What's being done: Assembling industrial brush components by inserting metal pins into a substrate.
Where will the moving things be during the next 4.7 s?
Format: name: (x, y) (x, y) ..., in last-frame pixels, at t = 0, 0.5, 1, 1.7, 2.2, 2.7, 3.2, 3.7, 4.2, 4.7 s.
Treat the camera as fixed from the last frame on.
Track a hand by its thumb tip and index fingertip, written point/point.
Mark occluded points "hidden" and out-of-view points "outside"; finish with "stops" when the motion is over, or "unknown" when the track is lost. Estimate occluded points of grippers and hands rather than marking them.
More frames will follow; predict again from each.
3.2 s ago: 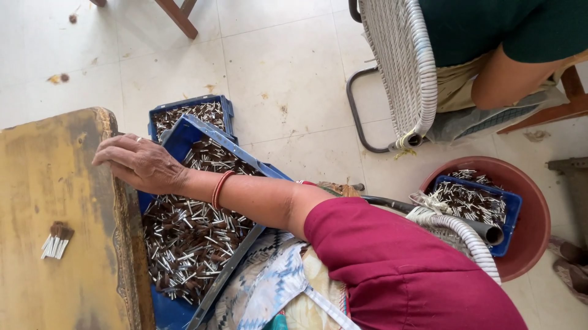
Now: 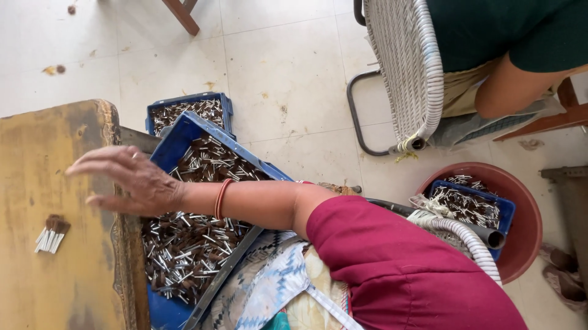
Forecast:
right hand: (91, 195)/(78, 158) (108, 244)/(107, 232) (116, 113)/(133, 85) (171, 111)/(170, 107) (149, 114)/(144, 115) (149, 112)/(145, 112) (146, 111)/(145, 110) (138, 115)/(135, 114) (134, 99)/(127, 79) (143, 108)/(127, 93)

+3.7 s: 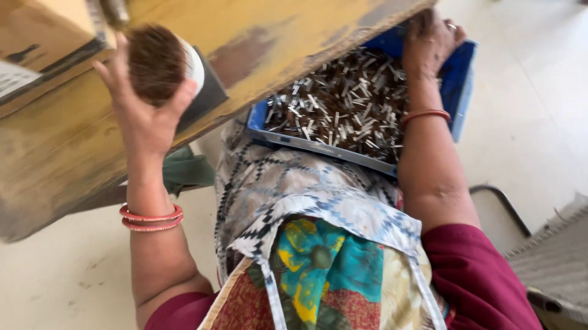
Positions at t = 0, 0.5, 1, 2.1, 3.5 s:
round taped bundle of brown brush tips: (164, 66) (182, 88) (188, 80) (157, 53) (172, 56)
left hand: (195, 89)/(120, 42) (203, 99)/(185, 84) (213, 93)/(154, 43) (191, 77)/(114, 18) (200, 78)/(127, 33)
right hand: (419, 20)/(418, 15) (444, 10)/outside (426, 20)/outside (431, 16)/outside (432, 10)/(438, 6)

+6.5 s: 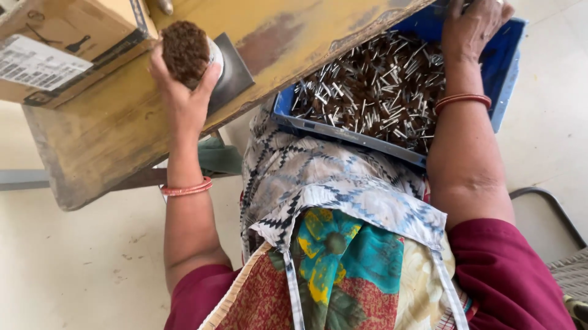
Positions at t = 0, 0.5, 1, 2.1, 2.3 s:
round taped bundle of brown brush tips: (190, 55) (96, 46) (189, 47) (195, 63) (207, 67)
left hand: (220, 71)/(157, 37) (144, 86)/(99, 39) (216, 69)/(151, 30) (223, 77)/(164, 42) (233, 87)/(183, 46)

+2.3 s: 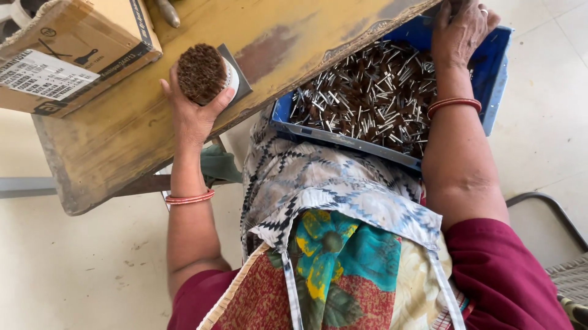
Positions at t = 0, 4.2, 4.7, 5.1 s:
round taped bundle of brown brush tips: (207, 74) hidden hidden (204, 125)
large blue crate of brush tips: (386, 92) (374, 122) (377, 106) (376, 114)
right hand: (451, 9)/outside (399, 53)/(398, 44) (402, 40)/(401, 32) (396, 43)/(396, 29)

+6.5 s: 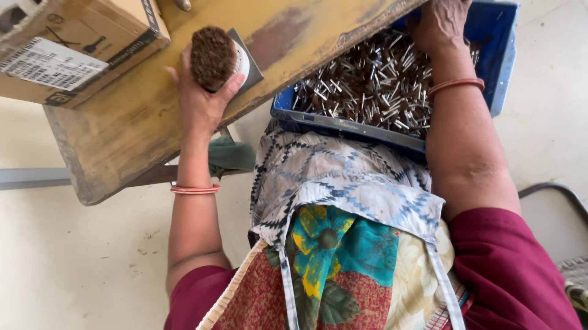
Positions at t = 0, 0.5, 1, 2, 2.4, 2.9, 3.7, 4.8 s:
round taped bundle of brown brush tips: (218, 59) (215, 62) (201, 43) (221, 65) (206, 50) (201, 52) (257, 85) (155, 97)
large blue crate of brush tips: (390, 78) (391, 85) (386, 77) (393, 83) (391, 82) (392, 82) (418, 94) (418, 94)
left hand: (221, 82)/(167, 38) (243, 83)/(184, 39) (222, 63)/(176, 28) (248, 90)/(197, 42) (235, 68)/(180, 31) (224, 69)/(180, 33) (206, 89)/(266, 62) (180, 95)/(121, 71)
right hand: (410, 24)/outside (413, 24)/outside (409, 19)/outside (417, 23)/outside (416, 23)/outside (416, 32)/outside (372, 57)/(375, 62) (295, 113)/(284, 89)

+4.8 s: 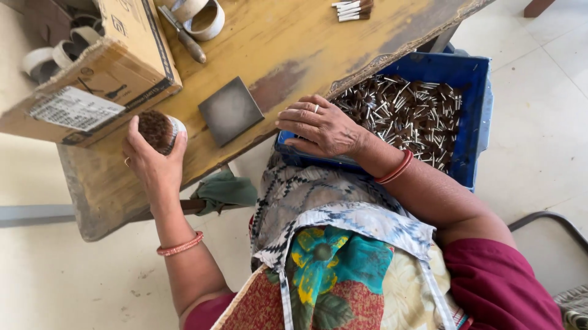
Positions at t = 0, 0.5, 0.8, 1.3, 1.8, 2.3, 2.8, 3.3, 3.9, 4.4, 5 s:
round taped bundle of brown brush tips: (161, 133) (126, 142) (126, 142) (126, 142) (126, 142) (126, 142) hidden hidden hidden hidden hidden
large blue crate of brush tips: (400, 121) (400, 121) (400, 121) (400, 121) (400, 121) (400, 121) (400, 121) (397, 113) (374, 128) (373, 132) (366, 121)
beige tape ring: hidden outside outside outside (290, 30) (301, 14) stops
left hand: (184, 130)/(133, 111) outside unknown
right hand: (287, 143)/(277, 123) (291, 143)/(281, 122) (295, 156)/(282, 143) (294, 149)/(278, 138) (291, 146)/(275, 132) (300, 135)/(284, 117) (295, 143)/(277, 128) (308, 162)/(318, 138) (369, 164)/(379, 162) (364, 164)/(367, 161) (377, 102)/(382, 102)

